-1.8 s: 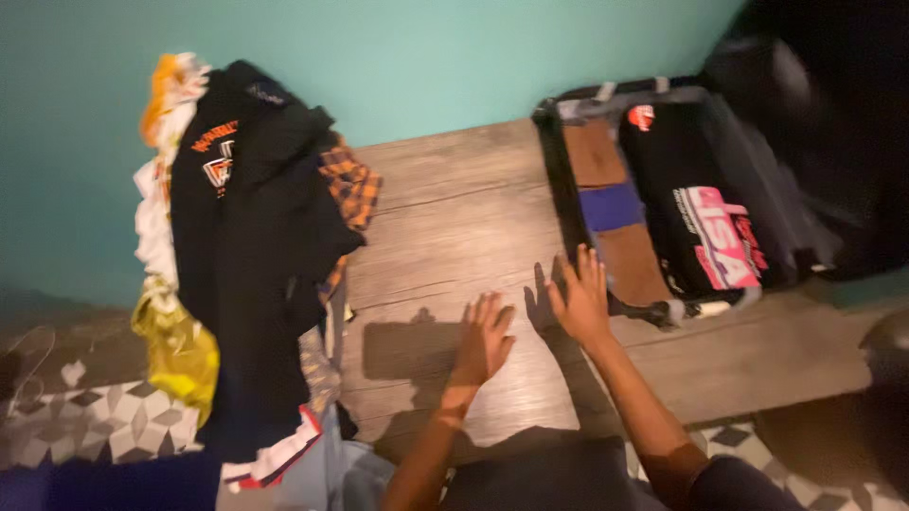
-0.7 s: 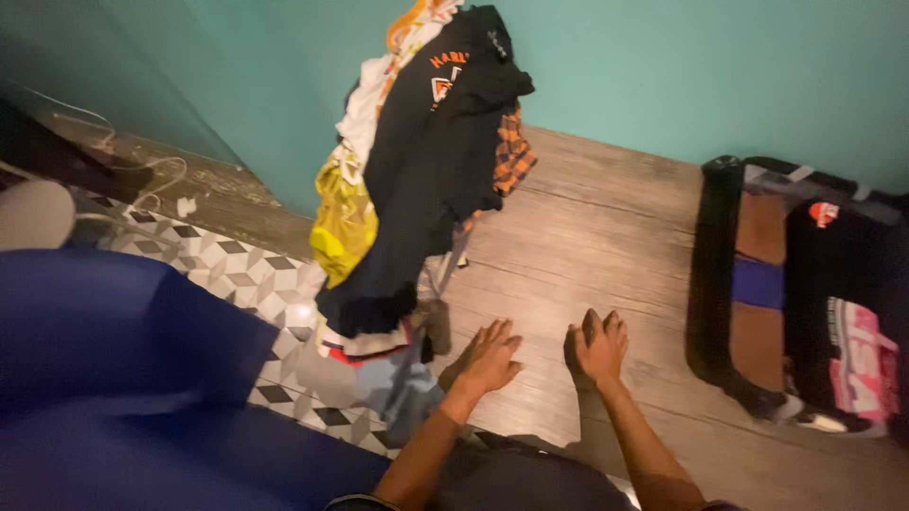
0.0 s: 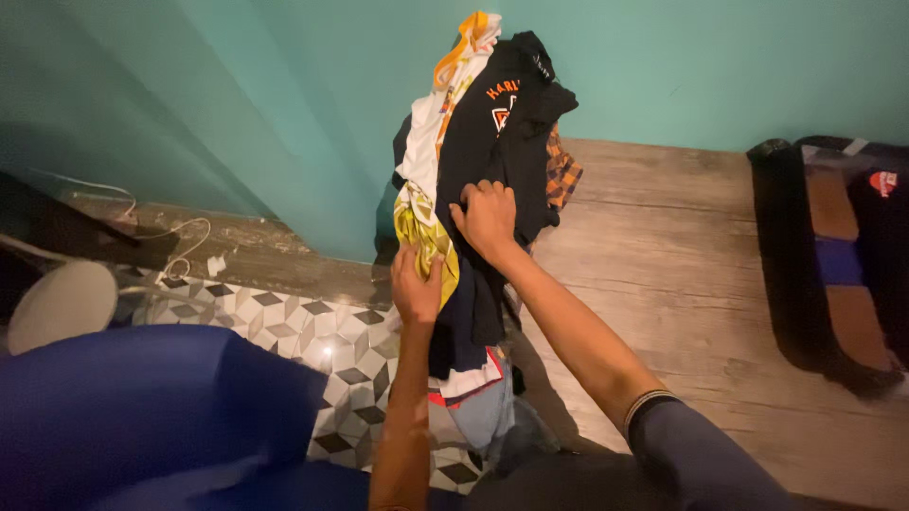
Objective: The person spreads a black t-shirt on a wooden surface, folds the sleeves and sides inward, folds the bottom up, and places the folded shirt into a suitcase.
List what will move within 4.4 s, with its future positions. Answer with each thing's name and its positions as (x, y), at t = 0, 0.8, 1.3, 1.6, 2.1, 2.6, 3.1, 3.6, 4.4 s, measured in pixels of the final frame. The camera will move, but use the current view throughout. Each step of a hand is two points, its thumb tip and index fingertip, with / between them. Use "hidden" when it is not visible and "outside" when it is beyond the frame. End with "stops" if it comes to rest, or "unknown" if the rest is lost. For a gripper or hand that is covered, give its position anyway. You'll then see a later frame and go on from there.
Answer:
black Harley-Davidson t-shirt: (500, 159) (633, 221) (617, 287) (624, 313) (628, 338) (649, 337) (630, 354) (665, 381) (790, 454)
left hand: (441, 255)/(415, 239) (442, 261)/(426, 246) (605, 366)/(598, 320) (585, 376)/(579, 366) (542, 376)/(521, 377) (533, 342)/(525, 340) (527, 410)/(517, 394) (581, 419)/(565, 413) (519, 332)/(493, 300)
right hand: (450, 206)/(466, 200) (805, 224)/(782, 201) (659, 356)/(681, 342) (713, 369)/(715, 353) (705, 388)/(745, 360) (797, 380)/(809, 358) (730, 466)/(747, 446) (819, 408)/(817, 413) outside

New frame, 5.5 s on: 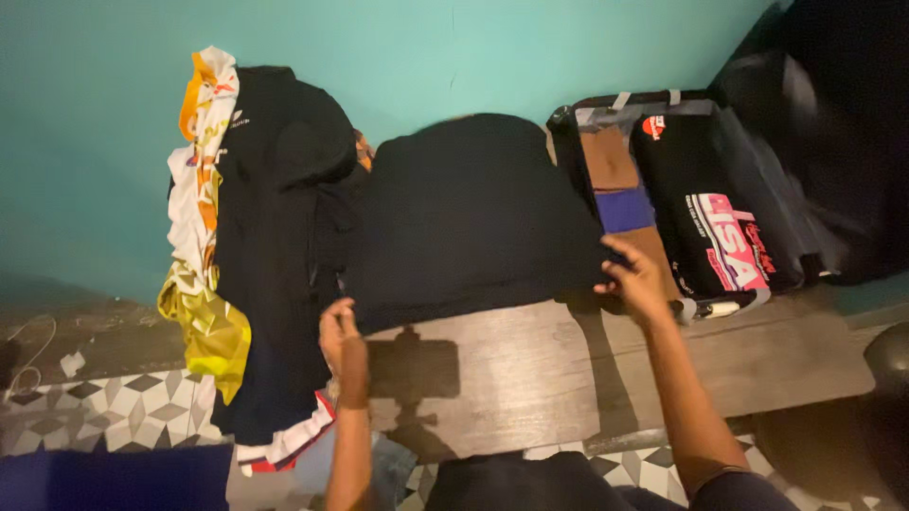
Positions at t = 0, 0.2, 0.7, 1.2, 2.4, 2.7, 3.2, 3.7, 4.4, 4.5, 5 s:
black Harley-Davidson t-shirt: (469, 220) (473, 245) (482, 247) (477, 256) stops
left hand: (345, 310)/(348, 305) (378, 341)/(377, 336) (387, 357)/(378, 346) (445, 346)/(425, 321) (441, 263)/(423, 244) (427, 201)/(412, 182) (430, 204)/(403, 180) (436, 171)/(423, 153) (470, 179)/(452, 157) (484, 175)/(470, 152) (513, 176)/(502, 154)
right hand: (604, 265)/(603, 239) (585, 309)/(582, 291) (610, 328)/(610, 318) (553, 340)/(554, 315) (519, 258)/(522, 241) (491, 195)/(495, 174) (504, 174)/(512, 149) (495, 161)/(505, 137) (538, 164)/(553, 151) (540, 169)/(550, 151) (540, 152)/(550, 148)

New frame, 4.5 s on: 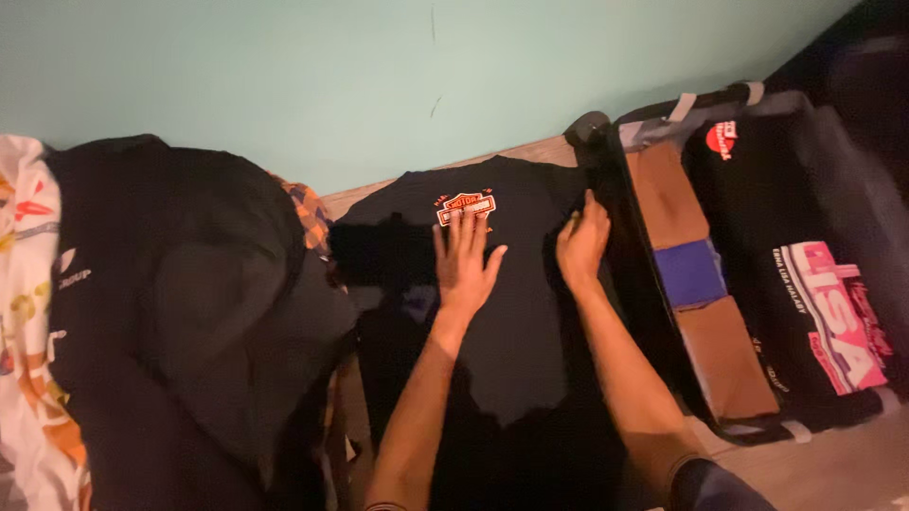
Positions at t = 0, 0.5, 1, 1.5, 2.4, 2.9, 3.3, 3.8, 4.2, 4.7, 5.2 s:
left hand: (503, 248)/(479, 211) (540, 236)/(522, 200) (542, 235)/(523, 197) (540, 236)/(524, 199) (543, 235)/(524, 198) (543, 235)/(524, 198) (530, 252)/(524, 195) (529, 250)/(511, 194) (519, 252)/(506, 195) (515, 248)/(506, 190) (516, 247)/(499, 188)
right hand: (575, 216)/(589, 191) (572, 185)/(585, 177) (580, 193)/(596, 152) (572, 209)/(583, 176) (616, 175)/(624, 135) (593, 169)/(600, 150) (549, 239)/(549, 215) (560, 232)/(562, 207) (553, 259)/(563, 251) (550, 257)/(552, 253) (543, 215)/(556, 176)

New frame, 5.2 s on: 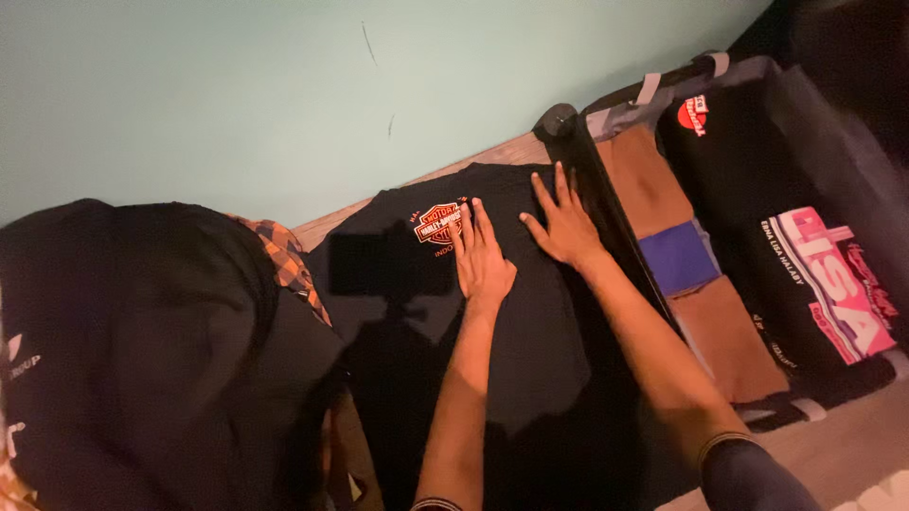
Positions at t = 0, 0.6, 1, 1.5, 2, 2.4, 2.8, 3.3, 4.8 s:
black Harley-Davidson t-shirt: (490, 348) (490, 348) (490, 348) (490, 348) (490, 348) (490, 348) (503, 349) (521, 372) (533, 355)
left hand: (502, 258)/(474, 201) (511, 257)/(487, 206) (477, 285)/(431, 250) (465, 356)/(422, 329) outside outside outside outside (419, 419)/(389, 397)
right hand: (524, 221)/(532, 180) (518, 223)/(515, 182) (506, 229)/(505, 185) (521, 293)/(524, 250) (612, 472)/(605, 425) (674, 475)/(685, 436) (703, 470)/(709, 454) outside/(757, 494) (358, 318)/(362, 303)

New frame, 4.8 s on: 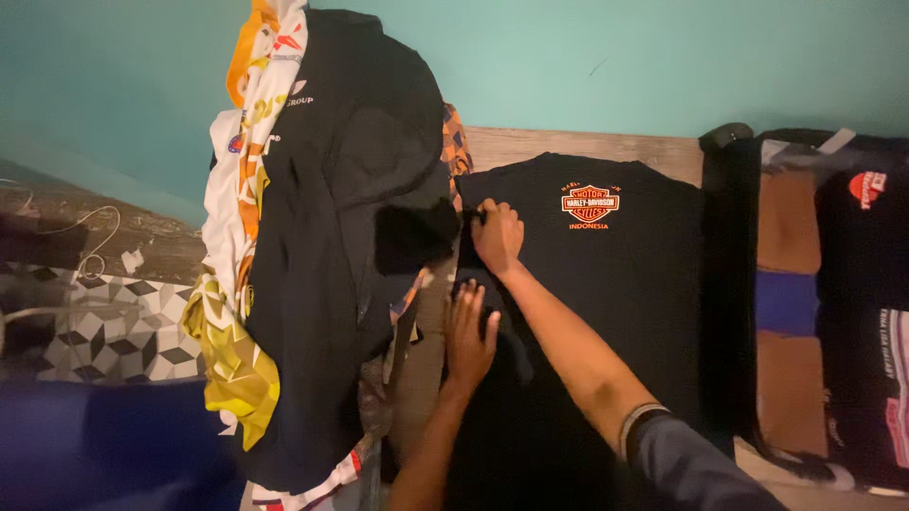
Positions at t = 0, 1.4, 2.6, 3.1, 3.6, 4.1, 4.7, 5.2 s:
left hand: (497, 314)/(481, 286) (455, 208)/(441, 194) (482, 250)/(457, 226) (482, 247)/(469, 230) (485, 247)/(467, 230) (490, 264)/(466, 229) (504, 267)/(487, 232) (520, 264)/(487, 230)
right hand: (474, 221)/(483, 210) (482, 224)/(484, 187) (512, 193)/(507, 191) (503, 206)/(520, 166) (492, 219)/(493, 208) (521, 234)/(524, 235) (538, 190)/(546, 175) (527, 221)/(521, 192)

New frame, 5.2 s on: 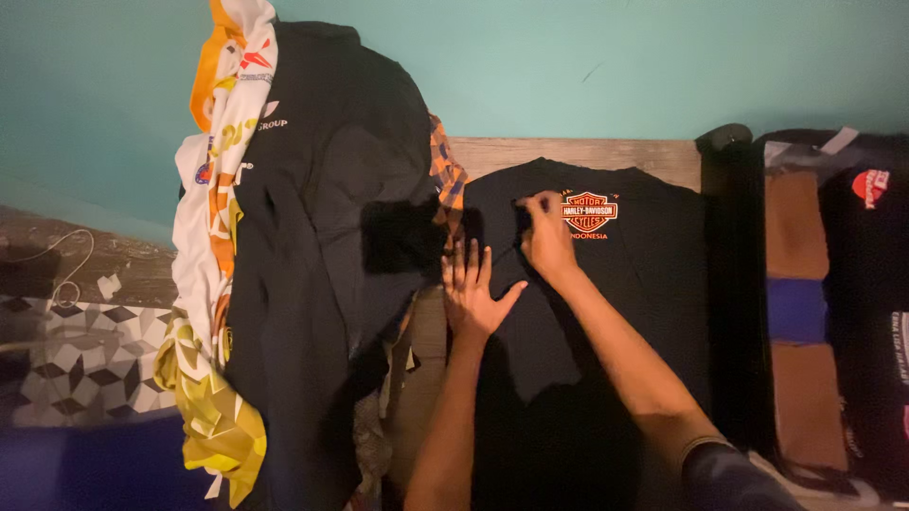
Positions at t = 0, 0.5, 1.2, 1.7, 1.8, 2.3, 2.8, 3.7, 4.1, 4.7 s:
black Harley-Davidson t-shirt: (589, 338) (575, 327) (575, 327) (575, 327) (575, 327) (575, 327) (575, 327) (585, 363) (583, 374) (583, 374)
left hand: (523, 282)/(487, 247) (507, 272)/(484, 242) (504, 256)/(483, 232) (522, 207)/(502, 168) (522, 210)/(499, 168) (523, 359)/(497, 315) outside/(430, 487) outside outside/(504, 502) outside/(521, 462)
right hand: (529, 235)/(521, 206) (471, 228)/(470, 189) (630, 228)/(649, 192) (624, 196)/(642, 160) (624, 194)/(644, 158) (636, 357)/(655, 320) outside outside outside (603, 494)/(623, 454)

